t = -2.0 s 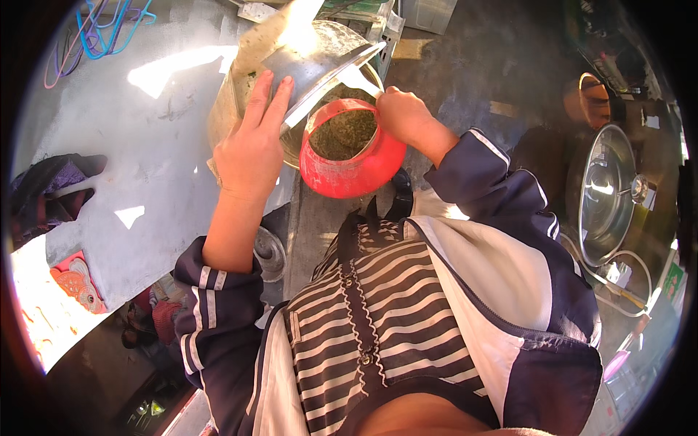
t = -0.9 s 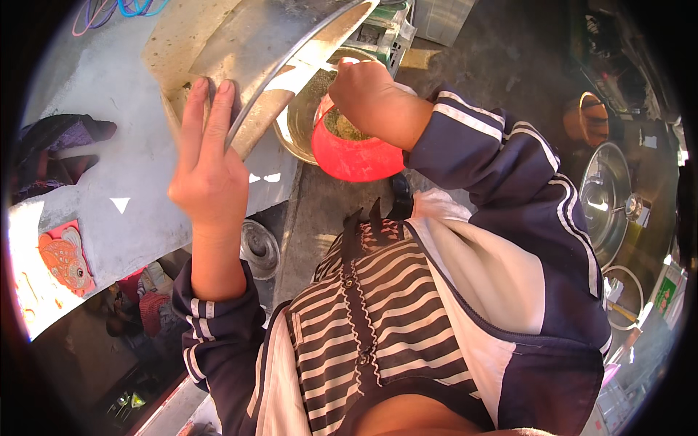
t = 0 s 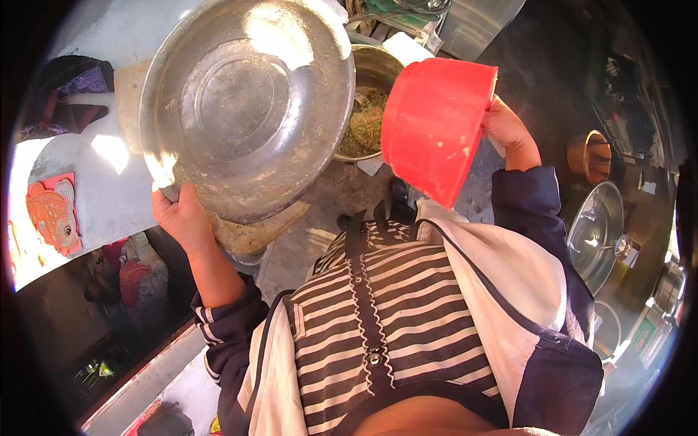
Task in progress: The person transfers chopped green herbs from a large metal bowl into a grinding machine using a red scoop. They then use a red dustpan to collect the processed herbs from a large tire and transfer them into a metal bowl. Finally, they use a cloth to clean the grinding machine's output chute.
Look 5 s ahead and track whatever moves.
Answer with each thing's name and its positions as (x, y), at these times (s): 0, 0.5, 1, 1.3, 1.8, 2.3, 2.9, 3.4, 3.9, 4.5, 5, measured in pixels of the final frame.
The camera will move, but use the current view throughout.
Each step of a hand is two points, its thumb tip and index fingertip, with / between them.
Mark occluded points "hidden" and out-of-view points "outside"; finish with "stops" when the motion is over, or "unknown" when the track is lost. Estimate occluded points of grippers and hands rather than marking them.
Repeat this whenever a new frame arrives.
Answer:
large worn metal bowl: (246, 107) (240, 204) (246, 282) (261, 308) (286, 322) (307, 330) (314, 323) (261, 337) outside (194, 430) outside
red plastic ring funnel: (438, 128) (426, 88) (363, 189) (318, 241) (277, 244) (270, 239) outside stops
small white-handled brush: (493, 142) (471, 146) (418, 228) (306, 222) (279, 233) (272, 226) outside stops
stained beige cloth: (245, 227) (292, 299) (308, 299) (301, 310) (328, 324) (351, 332) (356, 327) (310, 379) outside outside outside
left hand: (185, 182)/(171, 159) (211, 287)/(192, 272) (254, 339)/(247, 335) (277, 349)/(277, 346) (299, 361)/(300, 354) (311, 371)/(311, 368) (313, 367)/(313, 364) (279, 383)/(277, 381) outside outside outside
right hand: (460, 105)/(453, 101) (447, 104)/(442, 106) (391, 199)/(390, 206) (343, 243)/(346, 250) (295, 237)/(302, 240) (281, 233)/(288, 232) (281, 223)/(286, 213) (264, 315)/(276, 309) outside outside/(203, 435) outside

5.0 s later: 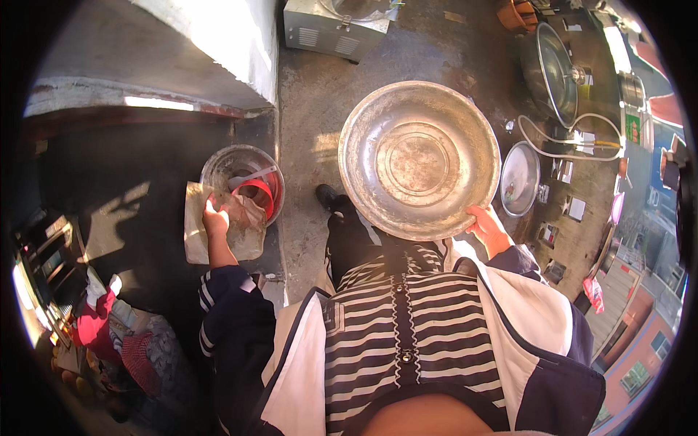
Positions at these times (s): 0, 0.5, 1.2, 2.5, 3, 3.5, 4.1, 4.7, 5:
large worn metal bowl: (419, 160) (483, 152) (541, 161) (619, 204) (622, 201) (617, 187) (611, 180) stops
metal cleaver: hidden hidden hidden hidden hidden (646, 231) (643, 231) (654, 255) (649, 276)
left hand: (226, 197)/(216, 183) (396, 135)/(385, 132) (496, 138)/(495, 136) (617, 187)/(613, 186) (622, 192)/(618, 189) (618, 185)/(614, 184) (613, 186)/(609, 189) stops
right hand: (469, 208)/(465, 204) (497, 213)/(494, 203) (540, 223)/(532, 221) (599, 274)/(599, 271) (624, 273)/(625, 271) (642, 253)/(645, 252) (642, 248)/(644, 247) (652, 271)/(654, 270) (644, 282)/(645, 283)

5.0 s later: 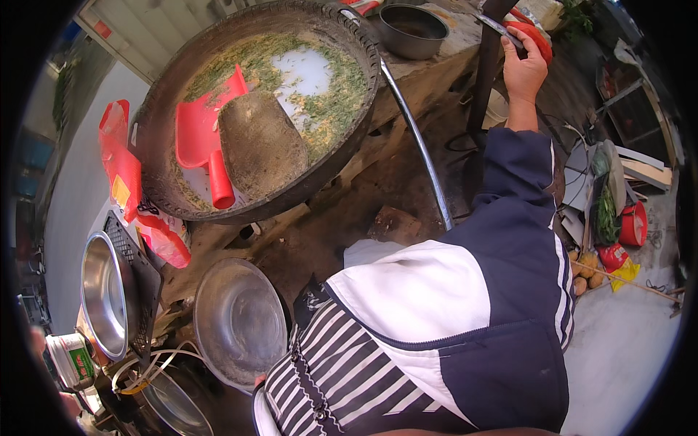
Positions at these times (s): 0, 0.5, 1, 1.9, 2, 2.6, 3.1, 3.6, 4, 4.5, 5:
large worn metal bowl: (240, 323) (242, 320) (248, 333) (265, 340) (268, 342) (266, 350) (260, 331) (257, 332) (263, 339) (266, 342) (270, 345)
metal cleaver: (493, 25) (500, 79) (472, 45) hidden hidden hidden hidden hidden hidden hidden hidden
dirty oval metal scoop: (262, 145) (262, 145) (262, 145) (262, 145) (262, 145) (337, 31) (460, 44) (399, 37) (383, 37) (370, 36) hidden
left hand: (260, 366)/(269, 363) (260, 357)/(269, 354) (269, 372)/(278, 367) (298, 391)/(305, 383) (300, 392)/(308, 384) (297, 390)/(305, 383) (288, 375)/(298, 370) (286, 374)/(296, 369) (290, 376)/(301, 370) (295, 382)/(306, 375) (304, 389)/(314, 380)
right hand: (504, 38)/(511, 30) (505, 88)/(509, 87) (474, 57)/(478, 52) (292, 95)/(295, 83) (279, 115)/(291, 106) (375, 5)/(372, 8) (486, 58)/(483, 60) (416, 31)/(422, 38) (389, 34)/(400, 32) (396, 44)/(398, 38) (349, 49)/(333, 33)

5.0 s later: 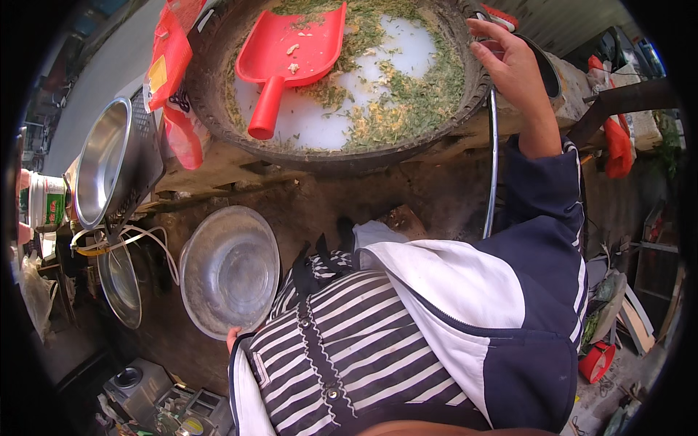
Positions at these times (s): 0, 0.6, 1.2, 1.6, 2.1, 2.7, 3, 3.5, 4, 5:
large worn metal bowl: (230, 272) (237, 283) (231, 291) (214, 285) (219, 268) (214, 282) (205, 285) (199, 288) (197, 290) (204, 297)
red plastic dustpan: (290, 48) (290, 48) (297, 49) (362, 37) (245, 208) (220, 265) (218, 270) (209, 241) (227, 269) (247, 257)
left hand: (240, 329)/(253, 325) (253, 337)/(261, 331) (248, 339)/(257, 337) (227, 331)/(232, 326) (222, 315)/(222, 307) (221, 328)/(219, 316) (213, 329)/(211, 316) (208, 328)/(208, 320) (211, 334)/(211, 325) (214, 340)/(211, 326)
right hand: (470, 48)/(463, 23) (237, 113)/(240, 84) (292, 88)/(294, 71) (428, 147)/(412, 79) (267, 365)/(195, 328) (218, 338)/(204, 331) (215, 345)/(202, 335) (238, 346)/(199, 332) (247, 339)/(215, 317) (240, 291)/(239, 287)

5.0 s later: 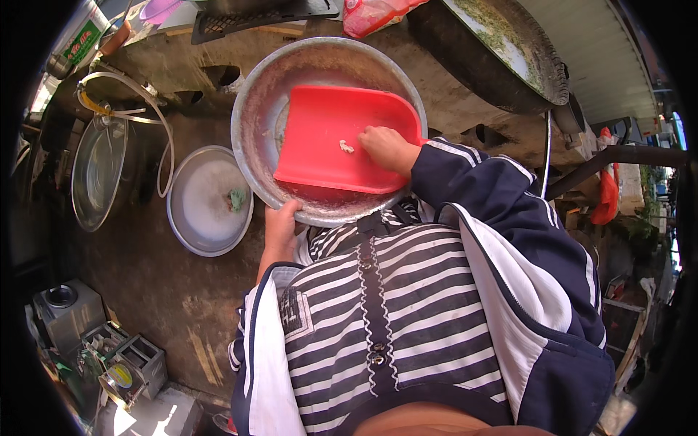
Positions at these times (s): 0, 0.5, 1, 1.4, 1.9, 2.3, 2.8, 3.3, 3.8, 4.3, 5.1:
large worn metal bowl: (328, 132) (332, 136) (330, 133) (316, 135) (322, 127) (352, 117) (378, 106) (340, 107) (313, 104) (319, 105) (319, 113)
red plastic dustpan: (347, 138) (348, 142) (341, 144) (338, 140) (390, 104) (449, 44) (509, 12) (574, 45) (577, 44) (552, 21) outside
left hand: (299, 204)/(296, 187) (302, 210)/(299, 194) (303, 206)/(300, 189) (294, 210)/(289, 192) (302, 198)/(298, 184) (332, 189)/(324, 177) (375, 179)/(366, 171) (332, 172)/(328, 168) (293, 170)/(297, 171) (310, 170)/(311, 170) (321, 176)/(320, 175)
right hand: (371, 148)/(369, 145) (350, 151)/(341, 144) (304, 117)/(298, 101) (432, 127)/(432, 91) (507, 113)/(494, 85) (556, 59)/(546, 40) (574, 73)/(578, 59) (593, 87)/(599, 84) (600, 69)/(604, 66) (577, 41)/(584, 44) (547, 38)/(543, 27)

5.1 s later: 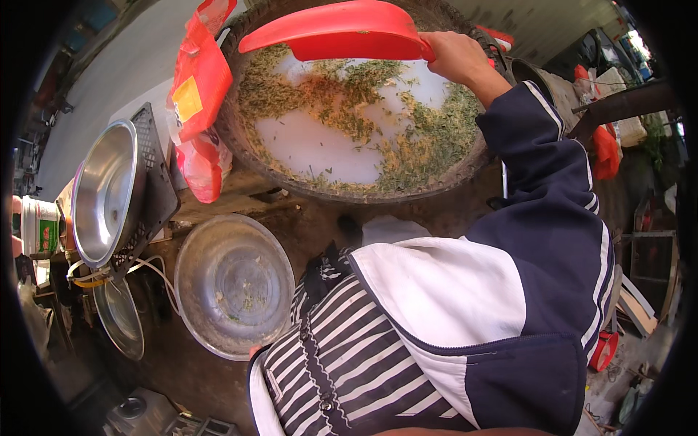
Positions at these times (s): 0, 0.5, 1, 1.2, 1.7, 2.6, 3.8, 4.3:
large worn metal bowl: (234, 286) (230, 280) (231, 279) (233, 283) (241, 305) (302, 419) outside outside
red plastic dustpan: (344, 32) (421, 25) (456, 44) (502, 48) (532, 129) (227, 402) outside outside
left hand: (255, 344)/(257, 338) (251, 335)/(253, 329) (247, 328)/(249, 322) (250, 335)/(252, 329) (258, 355)/(257, 348) (343, 433)/(339, 430) outside outside
right hand: (435, 57)/(420, 38) (485, 53)/(486, 47) (499, 85)/(503, 70) (507, 108)/(511, 100) (505, 248)/(498, 198) (316, 423)/(304, 408) outside outside

